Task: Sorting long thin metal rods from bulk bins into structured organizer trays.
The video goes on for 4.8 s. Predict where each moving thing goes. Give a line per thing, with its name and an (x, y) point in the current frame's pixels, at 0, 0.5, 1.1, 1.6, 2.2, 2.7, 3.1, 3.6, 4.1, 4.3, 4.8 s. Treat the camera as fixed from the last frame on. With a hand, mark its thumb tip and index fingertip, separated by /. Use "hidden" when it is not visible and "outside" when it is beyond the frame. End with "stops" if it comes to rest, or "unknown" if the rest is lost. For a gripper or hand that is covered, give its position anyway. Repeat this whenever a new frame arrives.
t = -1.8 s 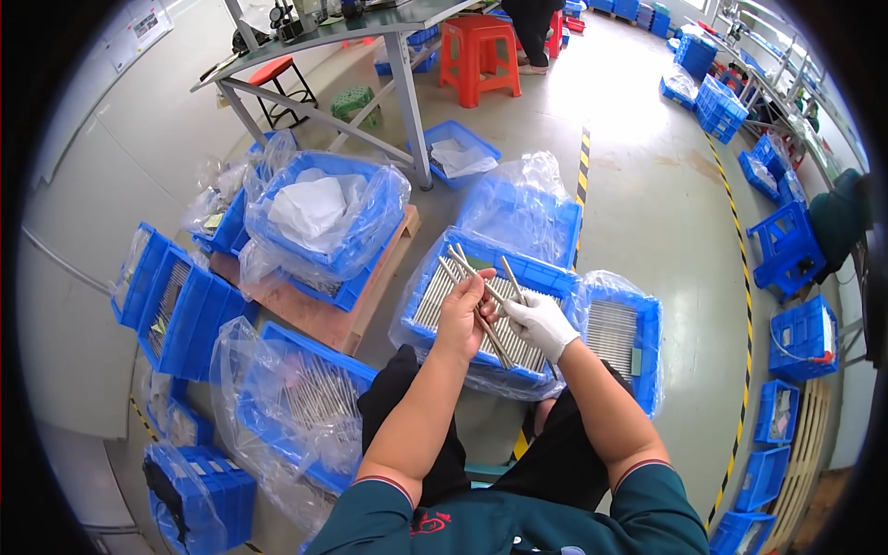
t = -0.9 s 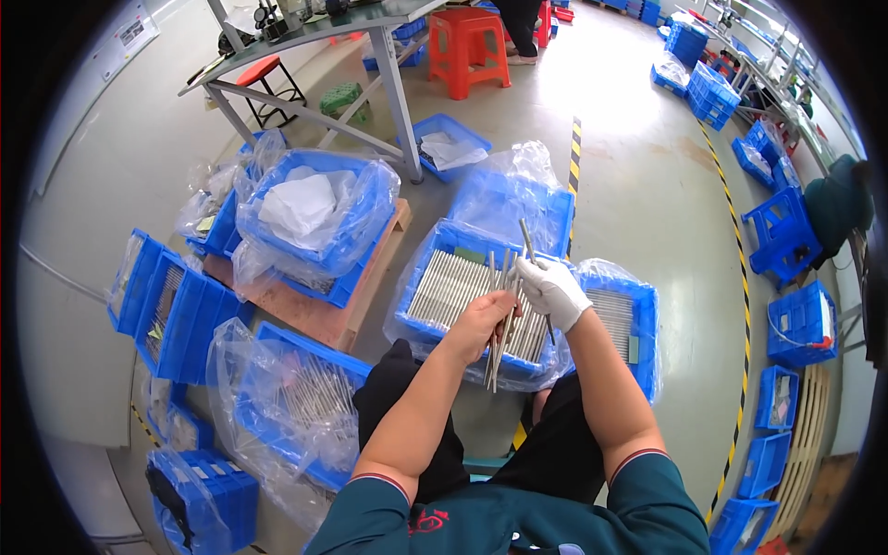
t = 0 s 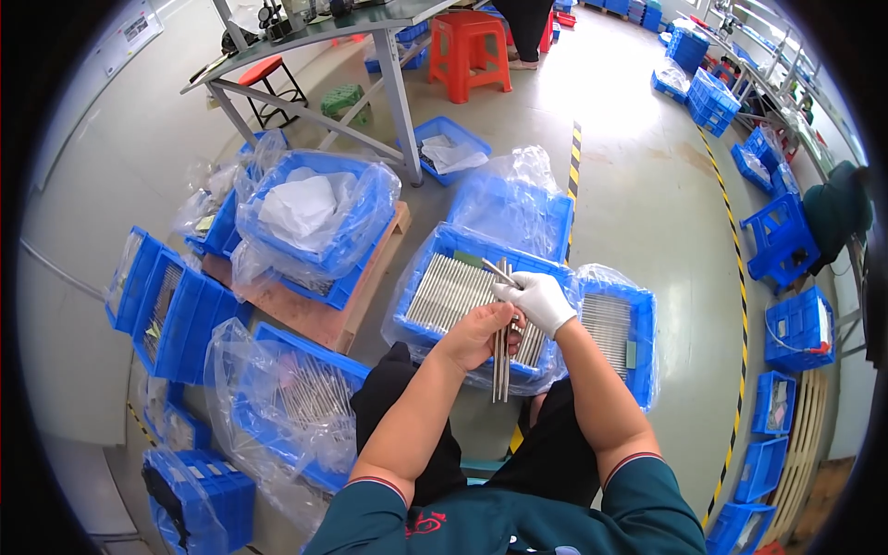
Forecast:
bunch of thin metal rods: (502, 327) (458, 300) (474, 306) (472, 304) (491, 320) (502, 324) (503, 322) (489, 296) (517, 266) (493, 290) (454, 304)
left hand: (505, 301)/(517, 322) (449, 265)/(467, 272) (477, 277)/(491, 285) (469, 271)/(486, 275) (503, 291)/(510, 310) (506, 296)/(518, 312) (508, 295)/(520, 310) (494, 273)/(509, 283) (511, 298)/(515, 298) (553, 324)/(550, 328) (513, 309)/(516, 320)
right hand: (499, 282)/(506, 293) (515, 298)/(499, 285) (499, 282)/(495, 273) (499, 298)/(499, 316) (509, 267)/(507, 285) (542, 257)/(541, 277) (514, 285)/(515, 295) (493, 314)/(501, 332) (512, 290)/(528, 292) (495, 305)/(509, 297) (473, 310)/(478, 302)

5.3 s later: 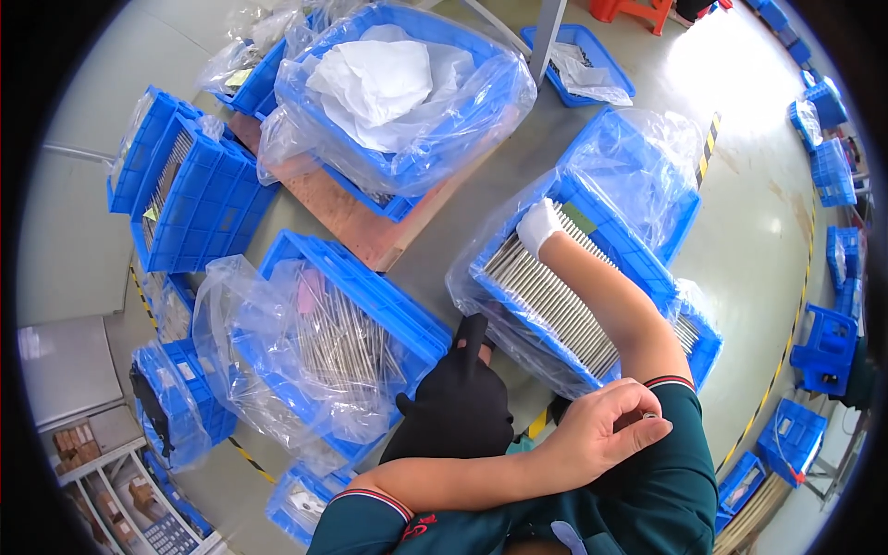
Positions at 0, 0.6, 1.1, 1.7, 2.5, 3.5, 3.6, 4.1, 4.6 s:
bunch of thin metal rods: hidden hidden hidden hidden hidden (665, 334) (665, 336) (668, 333) (660, 363)
small metal ring gauge: (649, 415) hidden hidden (638, 394) (631, 366) (631, 359) (631, 360) (630, 358) (632, 376)
left hand: (663, 427)/(652, 419) (666, 429)/(655, 423) (658, 425)/(651, 421) (641, 385)/(639, 396) (636, 356)/(628, 368) (638, 349)/(625, 362) (638, 349)/(625, 362) (637, 349)/(623, 361) (638, 364)/(628, 374)
right hand: (528, 232)/(529, 228) (531, 242)/(536, 244) (515, 244)/(518, 248) (702, 328)/(701, 323) (673, 342)/(675, 334) (665, 338)/(665, 335) (664, 338)/(665, 335) (668, 331)/(668, 332) (656, 366)/(659, 368)

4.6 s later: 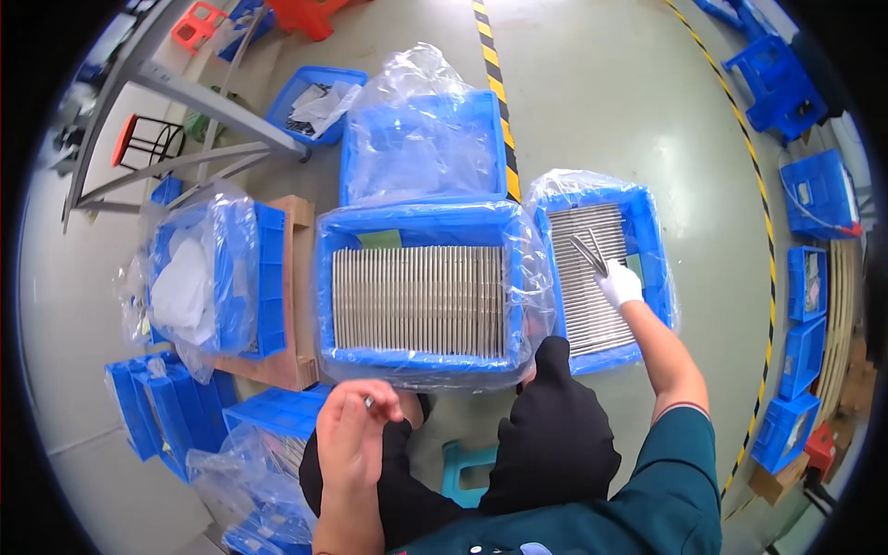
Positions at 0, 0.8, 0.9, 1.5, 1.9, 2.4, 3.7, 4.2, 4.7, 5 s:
bunch of thin metal rods: (601, 266) (385, 382) (382, 388) (377, 346) (388, 334) (413, 310) (392, 352) (391, 357) (383, 352) (381, 348)
small metal ring gauge: (369, 402) (273, 342) (277, 352) (336, 340) hidden hidden hidden hidden hidden hidden
left hand: (348, 396)/(378, 398) (250, 351)/(282, 339) (253, 352)/(285, 341) (316, 343)/(354, 332) (353, 345)/(378, 334) (405, 364)/(431, 381) (298, 355)/(328, 352) (275, 353)/(305, 340) (325, 350)/(354, 336) (338, 351)/(369, 348)
right hand: (597, 274)/(606, 272) (382, 409)/(393, 397) (378, 411)/(391, 400) (360, 375)/(374, 370) (367, 355)/(379, 350) (389, 301)/(403, 306) (384, 361)/(395, 354) (383, 374)/(392, 358) (366, 365)/(377, 353) (365, 354)/(379, 347)

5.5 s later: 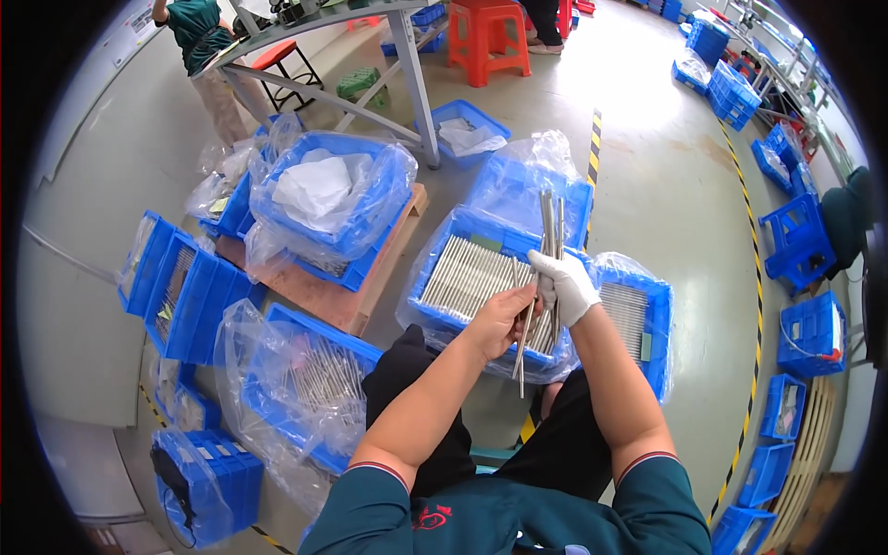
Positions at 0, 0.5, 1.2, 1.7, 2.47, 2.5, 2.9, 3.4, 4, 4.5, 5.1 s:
bunch of thin metal rods: (548, 271) (567, 272) (540, 273) (527, 280) (536, 276) (535, 276) (561, 297) (529, 302) (493, 288) (486, 290) (486, 291)
left hand: (530, 285)/(536, 308) (516, 275)/(528, 303) (479, 253)/(495, 267) (466, 248)/(487, 255) (511, 265)/(522, 282) (518, 267)/(528, 286) (545, 292)/(546, 320) (530, 276)/(539, 296) (482, 250)/(499, 263) (468, 248)/(488, 257) (471, 250)/(491, 255)
right hand: (535, 253)/(542, 266) (560, 244)/(563, 262) (532, 268)/(532, 281) (526, 283)/(524, 281) (535, 251)/(536, 261) (534, 251)/(534, 262) (604, 208)/(602, 227) (518, 260)/(522, 271) (531, 260)/(531, 277) (520, 279)/(518, 284) (514, 279)/(507, 275)

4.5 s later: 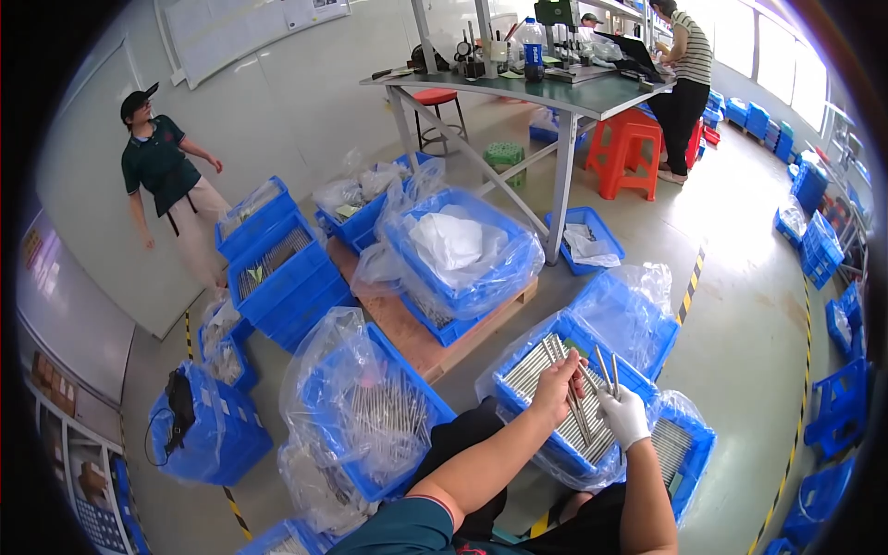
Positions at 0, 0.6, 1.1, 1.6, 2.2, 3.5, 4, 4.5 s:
bunch of thin metal rods: (572, 390) (571, 391) (579, 395) (576, 389) (580, 390) (582, 437) (587, 418) (567, 397)
left hand: (571, 349)/(584, 362) (574, 352)/(587, 362) (590, 367)/(595, 378) (584, 356)/(592, 372) (586, 359)/(594, 371) (612, 401)/(603, 421) (602, 381)/(603, 404) (575, 353)/(581, 370)
right hand: (602, 390)/(598, 394) (598, 388)/(592, 383) (602, 385)/(594, 380) (599, 390)/(600, 396) (599, 387)/(600, 395) (691, 352)/(683, 368) (604, 378)/(602, 387) (615, 382)/(605, 394)

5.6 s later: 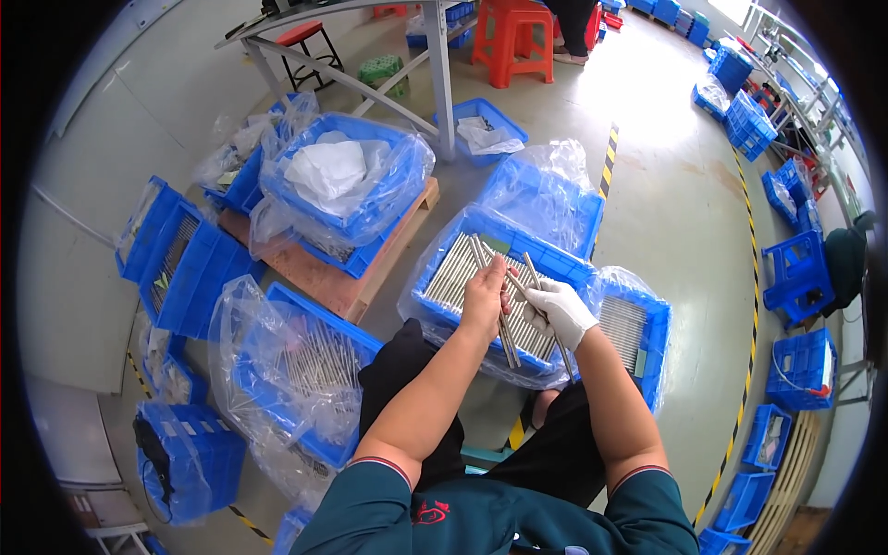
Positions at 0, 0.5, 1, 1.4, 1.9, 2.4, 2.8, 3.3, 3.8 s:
bunch of thin metal rods: (498, 301) (502, 302) (507, 306) (521, 324) (524, 330) (520, 320) (494, 293) (499, 295) (502, 304)
left hand: (499, 258)/(515, 275) (513, 266)/(527, 275) (509, 265)/(517, 286) (534, 284)/(541, 306) (535, 293)/(543, 315) (524, 281)/(535, 302) (485, 254)/(500, 261) (493, 257)/(510, 258) (496, 264)/(508, 269)
right hand: (527, 290)/(520, 296) (528, 282)/(525, 292) (548, 261)/(541, 274) (544, 255)/(545, 271) (611, 230)/(608, 250) (524, 263)/(531, 285) (536, 286)/(524, 277) (526, 289)/(523, 263) (529, 282)/(522, 277)

